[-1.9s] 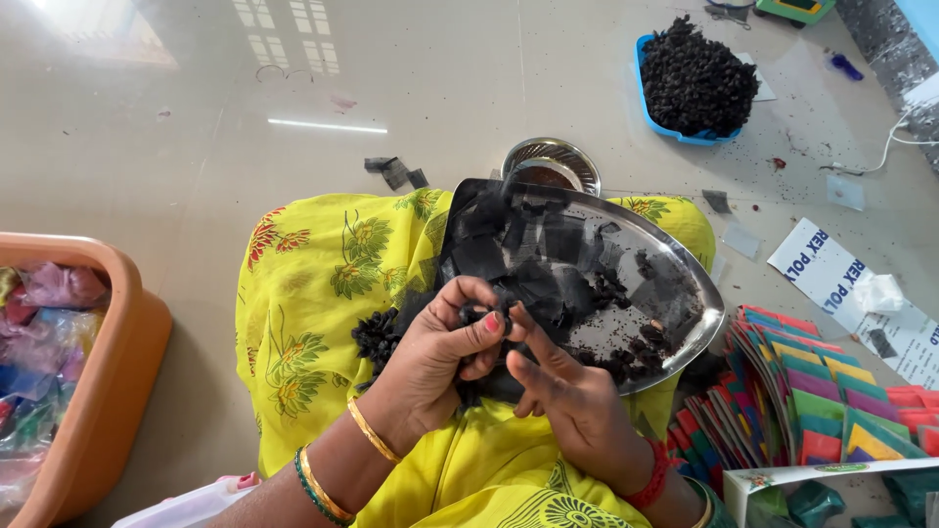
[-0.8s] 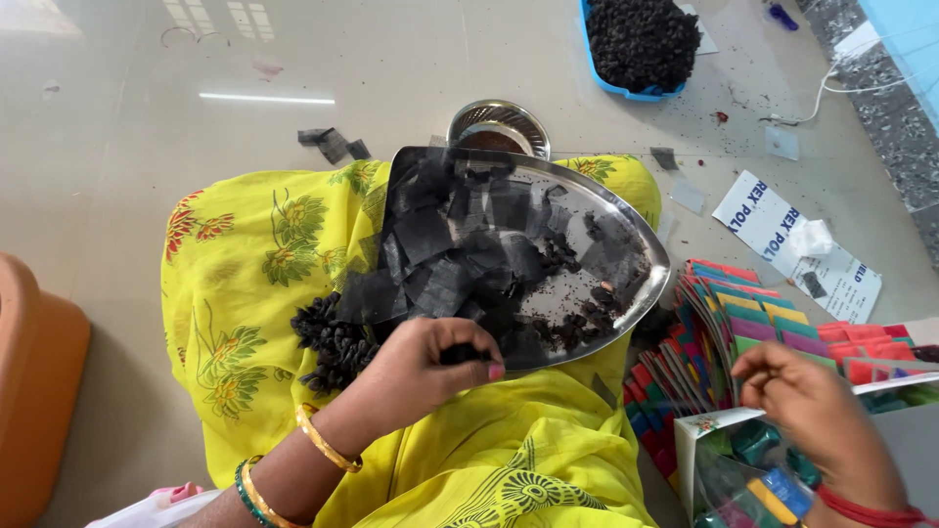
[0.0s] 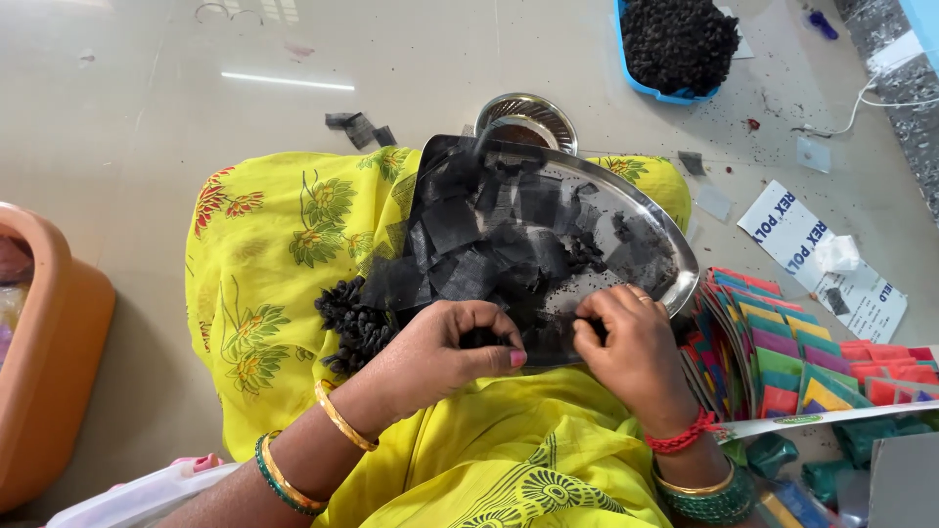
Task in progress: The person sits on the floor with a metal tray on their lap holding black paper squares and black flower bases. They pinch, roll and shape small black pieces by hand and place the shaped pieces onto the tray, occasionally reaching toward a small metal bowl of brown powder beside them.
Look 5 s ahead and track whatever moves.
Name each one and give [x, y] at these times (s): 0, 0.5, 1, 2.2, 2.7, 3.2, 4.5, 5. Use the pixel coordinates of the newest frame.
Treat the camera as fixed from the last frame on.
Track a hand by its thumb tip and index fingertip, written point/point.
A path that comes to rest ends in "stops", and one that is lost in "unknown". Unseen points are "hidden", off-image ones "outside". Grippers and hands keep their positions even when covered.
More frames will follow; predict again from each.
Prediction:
small rolled black bud: hidden hidden hidden hidden [581, 271] [504, 321] [514, 323] [509, 316]
left hand: [519, 363]/[516, 358] [503, 329]/[499, 329] [509, 347]/[507, 346] [487, 311]/[486, 310] [483, 299]/[483, 301] [500, 331]/[500, 322] [509, 324]/[507, 315] [488, 305]/[488, 302]
right hand: [579, 324]/[586, 315] [630, 285]/[634, 275] [530, 345]/[523, 284] [521, 311]/[523, 296] [590, 280]/[584, 269] [520, 328]/[520, 322] [571, 275]/[561, 279] [506, 336]/[498, 336]

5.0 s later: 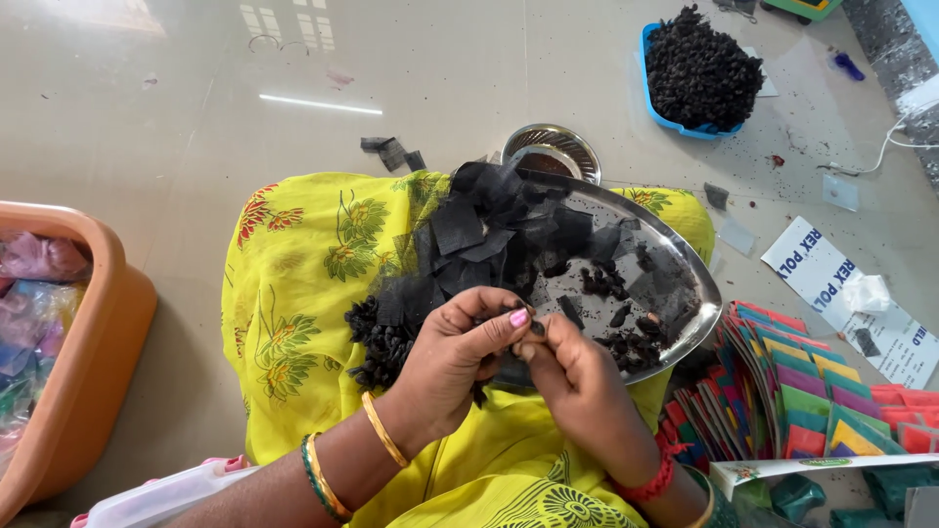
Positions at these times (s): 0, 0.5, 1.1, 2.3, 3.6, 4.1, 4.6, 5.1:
small rolled black bud: hidden hidden hidden hidden hidden hidden [600, 306] [528, 340]
left hand: [516, 317]/[515, 314] [539, 355]/[536, 353] [532, 349]/[516, 333] [519, 334]/[507, 321] [522, 377]/[518, 367] [519, 329]/[513, 334] [509, 308]/[508, 317] [529, 352]/[525, 347]
right hand: [531, 349]/[524, 348] [628, 338]/[619, 331] [554, 369]/[564, 270] [636, 391]/[652, 293] [776, 336]/[777, 315] [537, 331]/[538, 320] [617, 306]/[610, 293] [544, 347]/[545, 339]

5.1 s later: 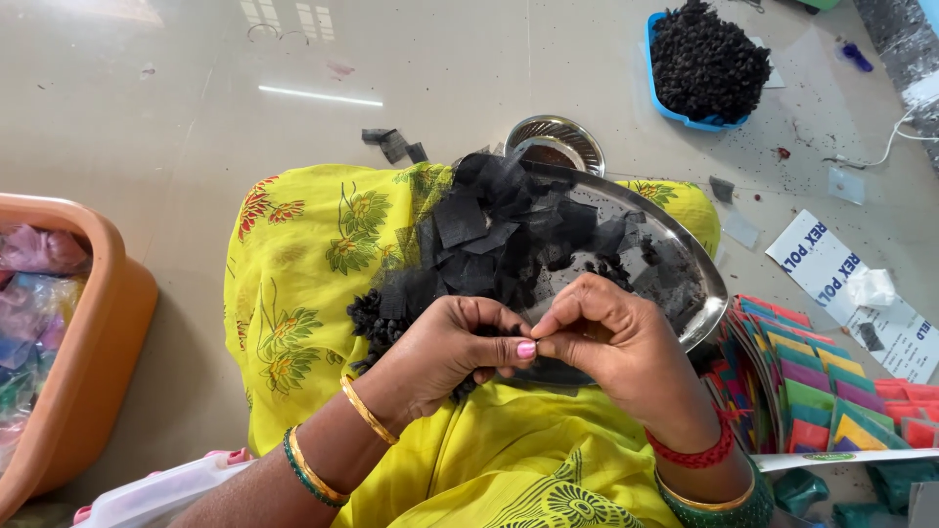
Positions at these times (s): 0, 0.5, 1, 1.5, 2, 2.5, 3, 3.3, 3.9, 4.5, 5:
left hand: [532, 349]/[528, 344] [527, 349]/[519, 343] [549, 360]/[546, 356] [527, 317]/[524, 309] [544, 364]/[542, 362] [525, 345]/[510, 327] [513, 324]/[521, 302] [495, 303]/[501, 296] [527, 347]/[514, 327] [515, 330]/[513, 322] [519, 351]/[514, 344]
right hand: [547, 344]/[548, 336] [585, 338]/[575, 341] [564, 298]/[557, 304] [583, 342]/[571, 345] [603, 316]/[594, 317] [615, 382]/[621, 287] [564, 382]/[529, 356] [747, 334]/[798, 263] [534, 353]/[574, 246] [624, 384]/[613, 356] [783, 365]/[760, 341]

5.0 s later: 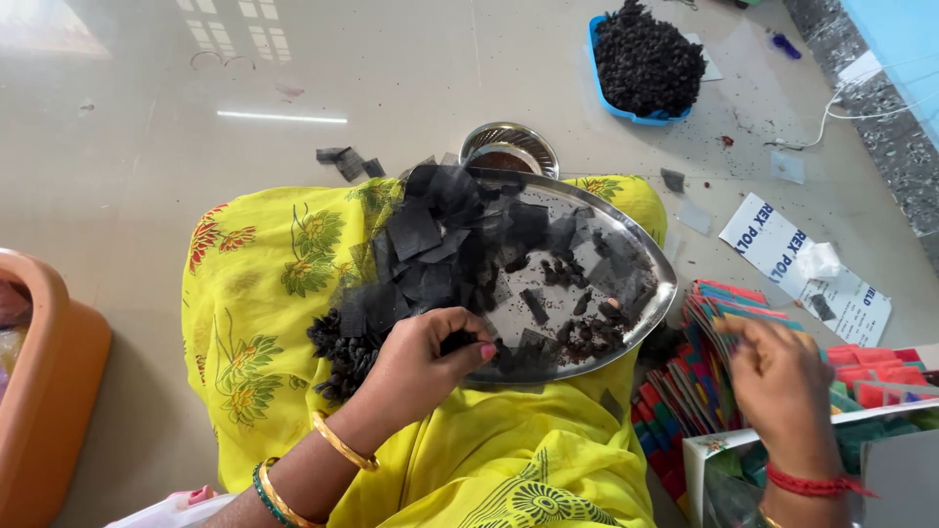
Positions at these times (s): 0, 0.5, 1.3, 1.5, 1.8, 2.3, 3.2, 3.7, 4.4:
left hand: [488, 353]/[484, 346] [509, 368]/[505, 369] [495, 349]/[494, 341] [494, 340]/[495, 332] [495, 321]/[492, 317] [504, 341]/[502, 333] [497, 351]/[495, 339] [496, 348]/[486, 330] [458, 302]/[465, 296]
right hand: [746, 344]/[723, 322] [579, 325]/[566, 317] [512, 340]/[511, 320] [541, 350]/[528, 331] [544, 349]/[535, 353] [560, 299]/[554, 302] [617, 320]/[602, 296] [510, 376]/[520, 276] [715, 350]/[723, 328]

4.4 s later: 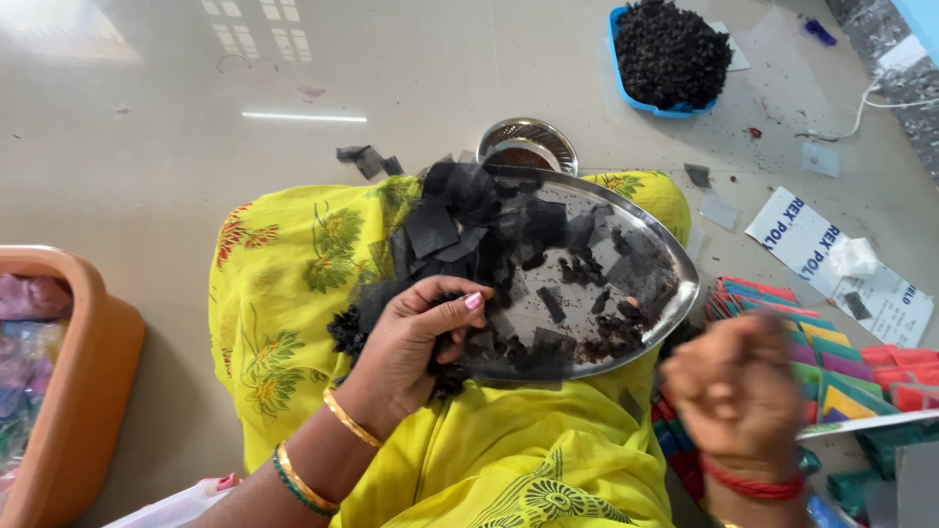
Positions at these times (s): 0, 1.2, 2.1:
left hand: [473, 301]/[480, 294] [512, 346]/[514, 325] [502, 337]/[502, 322]
right hand: [736, 350]/[743, 327] [544, 349]/[516, 295] [520, 372]/[520, 276]

